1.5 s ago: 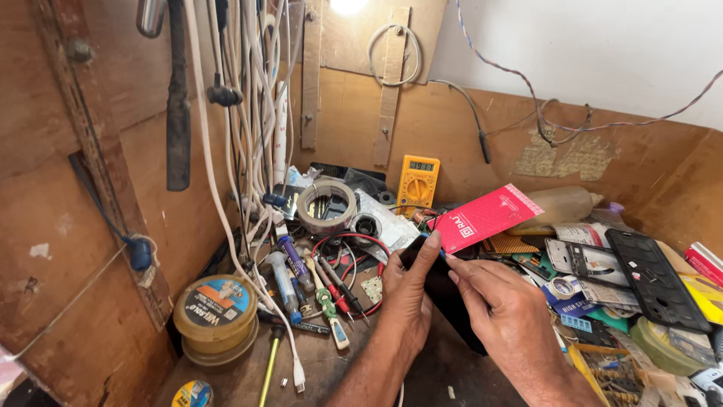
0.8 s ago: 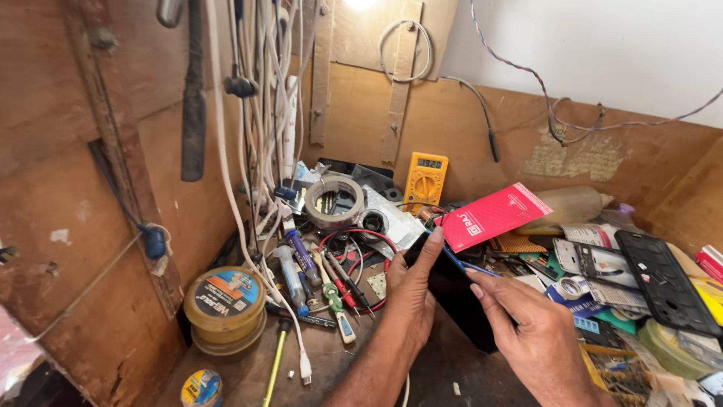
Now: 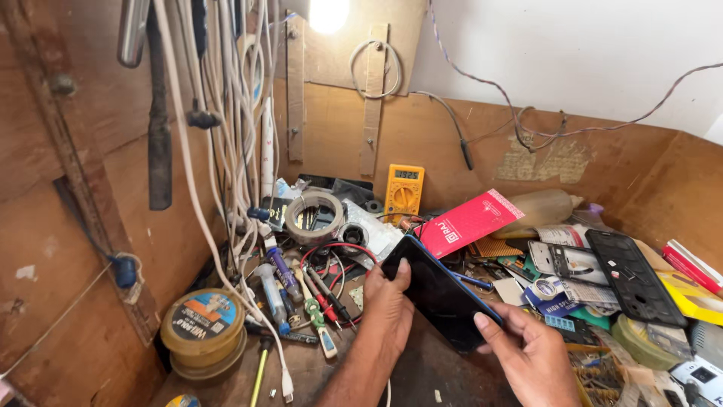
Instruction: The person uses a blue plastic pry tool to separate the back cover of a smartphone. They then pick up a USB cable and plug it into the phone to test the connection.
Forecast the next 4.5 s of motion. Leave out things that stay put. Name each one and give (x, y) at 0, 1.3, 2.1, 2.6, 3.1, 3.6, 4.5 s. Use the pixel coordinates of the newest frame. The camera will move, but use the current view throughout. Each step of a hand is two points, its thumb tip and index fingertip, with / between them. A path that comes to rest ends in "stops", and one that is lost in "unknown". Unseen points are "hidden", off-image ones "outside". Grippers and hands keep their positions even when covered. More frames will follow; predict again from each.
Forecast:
blue smartphone: (443, 294) (484, 277) (482, 304) (471, 300) (490, 302) (477, 294) (479, 287)
left hand: (408, 260)/(405, 245) (463, 291)/(469, 269) (452, 297)/(478, 279) (455, 296)/(459, 273) (450, 292)/(460, 274) (453, 287)/(460, 267) (448, 280)/(452, 261)
right hand: (482, 321)/(479, 306) (490, 293)/(508, 244) (498, 311)/(497, 291) (486, 310)/(487, 288) (524, 317)/(530, 304) (500, 299)/(504, 286) (496, 296)/(507, 263)

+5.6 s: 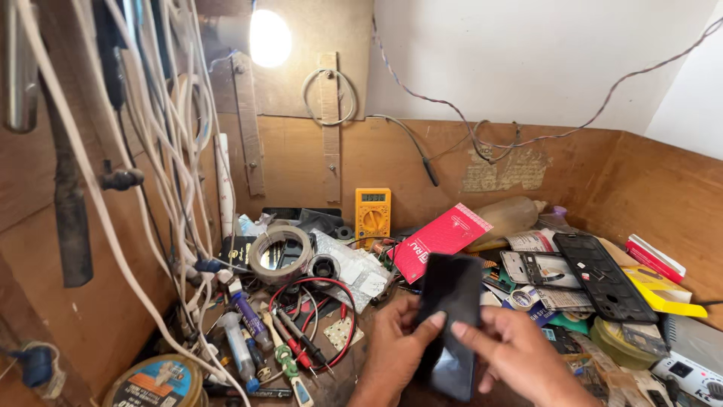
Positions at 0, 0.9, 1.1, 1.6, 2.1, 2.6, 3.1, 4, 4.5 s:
blue smartphone: (450, 322) (413, 308) (415, 312) (388, 324) (393, 323) (408, 311) (436, 302) (417, 317) (417, 321)
left hand: (442, 319)/(437, 307) (405, 299)/(405, 290) (404, 298)/(404, 282) (356, 277)/(410, 285) (359, 273)/(415, 284) (385, 284)/(404, 282) (404, 291)/(396, 278) (390, 284)/(396, 274) (396, 288)/(400, 273)
right hand: (456, 323)/(456, 334) (432, 335)/(442, 333) (439, 338)/(444, 339) (468, 339)/(445, 332) (428, 340)/(421, 331) (442, 347)/(441, 328) (482, 324)/(477, 314) (444, 329)/(448, 305) (446, 319)/(443, 294)

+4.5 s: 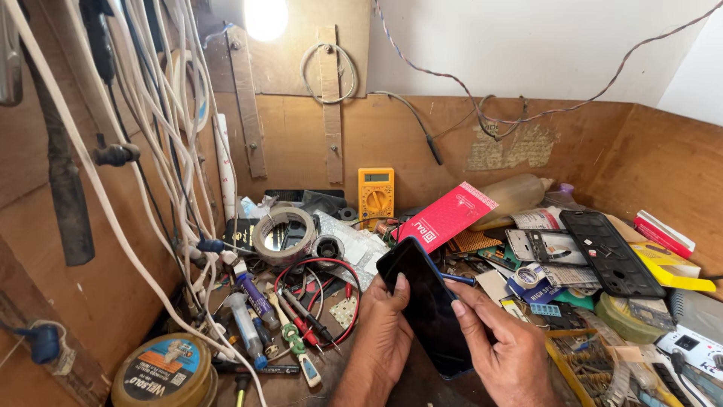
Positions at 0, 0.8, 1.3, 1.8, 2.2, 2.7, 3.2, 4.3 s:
blue smartphone: (427, 308) (411, 305) (406, 299) (393, 302) (394, 297) (387, 296) (393, 292) (430, 290)
left hand: (405, 275)/(409, 260) (372, 251)/(425, 262) (370, 238)/(421, 264) (353, 244)/(404, 269) (333, 251)/(395, 270) (347, 253)/(396, 273) (354, 253)/(397, 272) (397, 256)/(415, 262)
right hand: (457, 306)/(454, 282) (458, 313)/(450, 291) (470, 306)/(475, 292) (465, 310)/(470, 297) (433, 345)/(445, 317) (424, 347)/(431, 327) (425, 336)/(431, 322) (490, 289)/(487, 279)

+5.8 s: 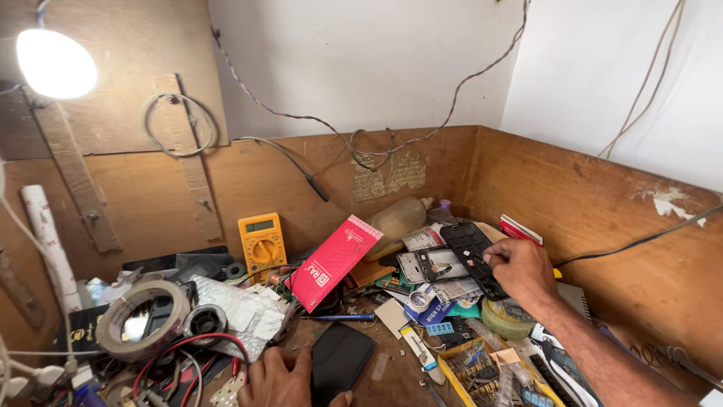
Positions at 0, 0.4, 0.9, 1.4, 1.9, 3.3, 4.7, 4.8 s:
blue smartphone: (337, 362) (339, 361) (339, 368) (307, 384) stops
SIM card tray: hidden (467, 253) (484, 231) (550, 268) (673, 338) (687, 339) (638, 345) (636, 345)
left hand: (347, 397)/(304, 343) (341, 358)/(304, 336) (343, 363)/(308, 340) (401, 352)/(398, 337) (591, 371)/(568, 361) (552, 378)/(555, 363) (556, 344)/(555, 336) (553, 345)/(555, 335)
right hand: (489, 257)/(489, 253) (466, 257)/(475, 254) (479, 232)/(483, 233) (465, 397)/(470, 398) (679, 318)/(684, 317) (691, 321)/(694, 322) (642, 325)/(646, 325) (639, 325)/(645, 325)

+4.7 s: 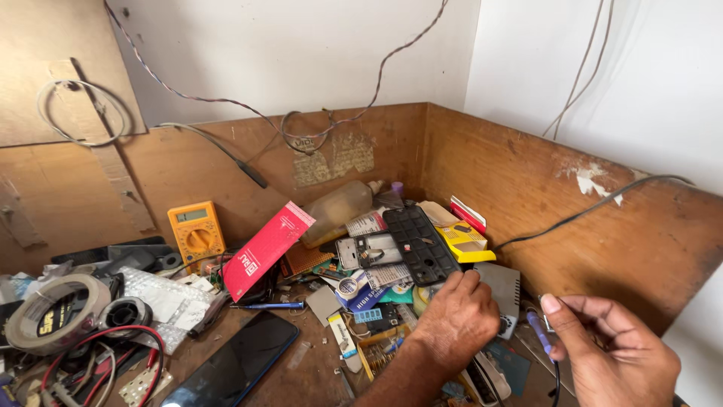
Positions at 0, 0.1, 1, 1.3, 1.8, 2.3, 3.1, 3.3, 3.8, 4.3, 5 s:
SIM card tray: (548, 322) (547, 322) (547, 321) (546, 320) (420, 358) (308, 391) (294, 393) (295, 395) (296, 401) (295, 402) (291, 383)
white SIM card: hidden hidden hidden hidden hidden hidden (305, 363) (297, 377) (294, 385) (293, 386) (283, 372)
left hand: (476, 323)/(476, 314) (473, 324)/(476, 313) (405, 245)/(394, 233) (398, 244)/(392, 232) (333, 249)/(333, 258) (263, 385)/(270, 384) (280, 391)/(282, 387) (281, 393)/(283, 387) (281, 399)/(286, 392) (280, 401)/(287, 392) (278, 387)/(283, 380)
right hand: (553, 302)/(559, 301) (551, 302)/(558, 302) (551, 298)/(555, 299) (550, 300)/(555, 300) (473, 344)/(483, 336) (306, 368)/(310, 374) (312, 362)/(314, 365) (300, 372)/(307, 378) (294, 378)/(303, 387) (294, 377)/(302, 390) (302, 377)/(308, 396)

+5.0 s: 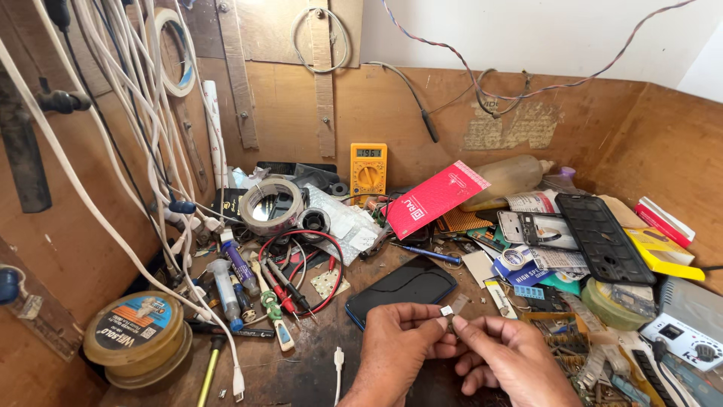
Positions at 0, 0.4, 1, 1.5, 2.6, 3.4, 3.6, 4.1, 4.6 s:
left hand: (443, 322)/(443, 317) (442, 300)/(444, 317) (441, 304)/(441, 313) (443, 301)/(442, 308) (445, 305)/(443, 300) (444, 307)/(439, 303) (446, 308)/(446, 308) (445, 306)/(448, 310) (447, 305)/(449, 314)
right hand: (460, 322)/(458, 341) (461, 319)/(461, 338) (466, 322)/(458, 336) (468, 316)/(462, 333) stops

